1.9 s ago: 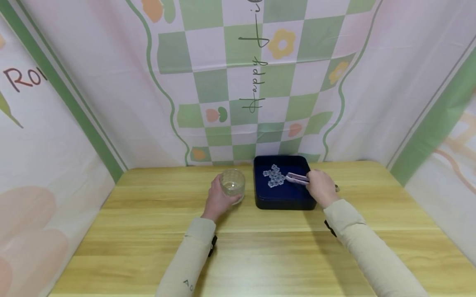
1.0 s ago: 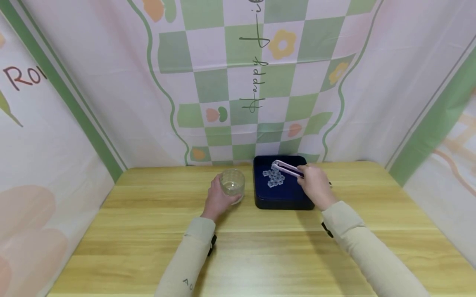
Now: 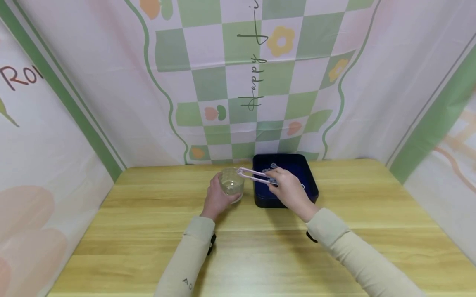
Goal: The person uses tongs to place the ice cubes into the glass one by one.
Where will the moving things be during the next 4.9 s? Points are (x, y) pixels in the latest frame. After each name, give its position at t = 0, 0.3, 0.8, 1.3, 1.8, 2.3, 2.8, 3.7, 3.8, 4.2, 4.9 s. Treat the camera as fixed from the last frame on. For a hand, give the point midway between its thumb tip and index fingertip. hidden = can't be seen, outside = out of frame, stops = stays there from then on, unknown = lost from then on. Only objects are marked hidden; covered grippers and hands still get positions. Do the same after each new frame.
pink tongs: (264, 177) (261, 181) (260, 182) (260, 182) (267, 176) (289, 171) (299, 174) stops
right hand: (276, 180) (273, 183) (272, 185) (273, 185) (279, 179) (302, 172) (311, 177) stops

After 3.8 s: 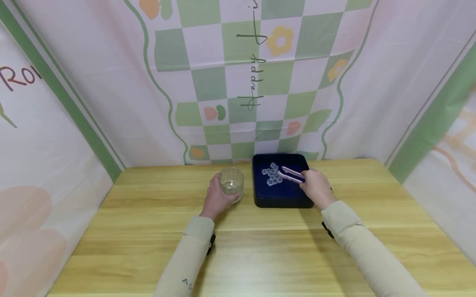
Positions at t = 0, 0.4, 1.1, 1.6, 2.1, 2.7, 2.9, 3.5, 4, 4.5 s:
pink tongs: (300, 177) (300, 177) (298, 177) (300, 179) (299, 180) (301, 177) (299, 175) (284, 171) (264, 176) (258, 183)
clear ice cube: (281, 176) (281, 176) (281, 176) (281, 176) (282, 175) (282, 171) (280, 169) (262, 162) (242, 168) (234, 178)
right hand: (311, 180) (311, 180) (310, 180) (312, 183) (310, 183) (313, 179) (312, 177) (295, 173) (276, 179) (269, 186)

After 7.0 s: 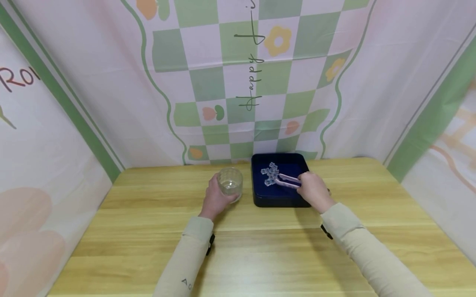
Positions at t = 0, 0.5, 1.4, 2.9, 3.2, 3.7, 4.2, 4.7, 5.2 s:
pink tongs: (296, 183) (296, 183) (294, 182) (295, 173) (287, 170) (265, 173) (256, 182) (256, 182) (261, 179)
clear ice cube: (277, 179) (277, 179) (276, 178) (275, 166) (266, 162) (242, 167) (233, 177) hidden hidden
right hand: (309, 187) (308, 187) (307, 186) (308, 174) (299, 171) (276, 176) (267, 185) (267, 185) (271, 182)

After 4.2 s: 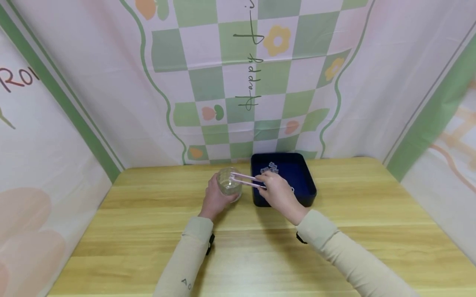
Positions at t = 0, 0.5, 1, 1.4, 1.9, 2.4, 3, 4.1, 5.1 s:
pink tongs: (255, 181) (256, 182) (260, 179) (271, 173) (283, 178) (285, 185) (285, 184) (285, 186) (287, 178)
clear ice cube: (266, 182) (266, 182) (266, 182) (266, 182) (266, 182) (266, 182) (266, 182) (265, 183) (266, 172)
right hand: (266, 184) (267, 184) (271, 182) (282, 175) (295, 179) (296, 186) (297, 186) (297, 187) (300, 180)

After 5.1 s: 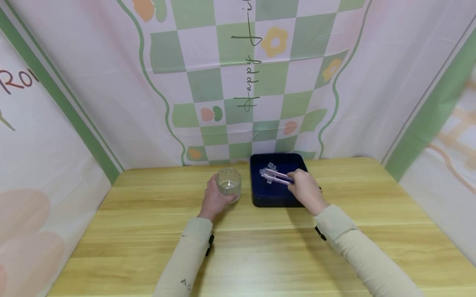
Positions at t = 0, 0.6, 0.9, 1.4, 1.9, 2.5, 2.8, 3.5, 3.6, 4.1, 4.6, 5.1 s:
pink tongs: (286, 178) (287, 170) (281, 170) (280, 170) (266, 170) (252, 180) (252, 181) (254, 182) (255, 180) (267, 170) (283, 173) (287, 181)
clear ice cube: (265, 172) (264, 162) (259, 163) (258, 162) (243, 163) (230, 175) (230, 177) hidden hidden hidden hidden hidden
right hand: (299, 180) (300, 172) (294, 172) (292, 172) (277, 173) (263, 182) (264, 184) (266, 184) (267, 182) (278, 172) (294, 174) (300, 182)

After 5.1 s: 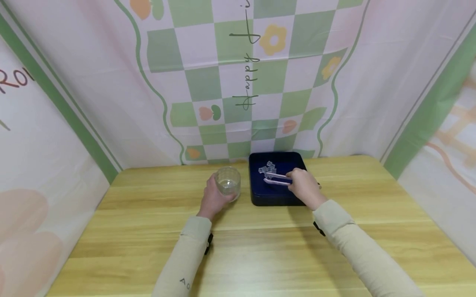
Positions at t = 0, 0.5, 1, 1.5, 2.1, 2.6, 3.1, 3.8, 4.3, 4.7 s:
pink tongs: (286, 180) (288, 181) (287, 181) (287, 180) (289, 173) (279, 166) (259, 174) (253, 181) (261, 171) (276, 167)
clear ice cube: (268, 178) (268, 178) (268, 179) (268, 178) (268, 167) (256, 160) (235, 169) (231, 179) hidden hidden
right hand: (299, 181) (300, 183) (300, 182) (299, 181) (300, 174) (290, 168) (270, 176) (265, 183) (272, 174) (287, 169)

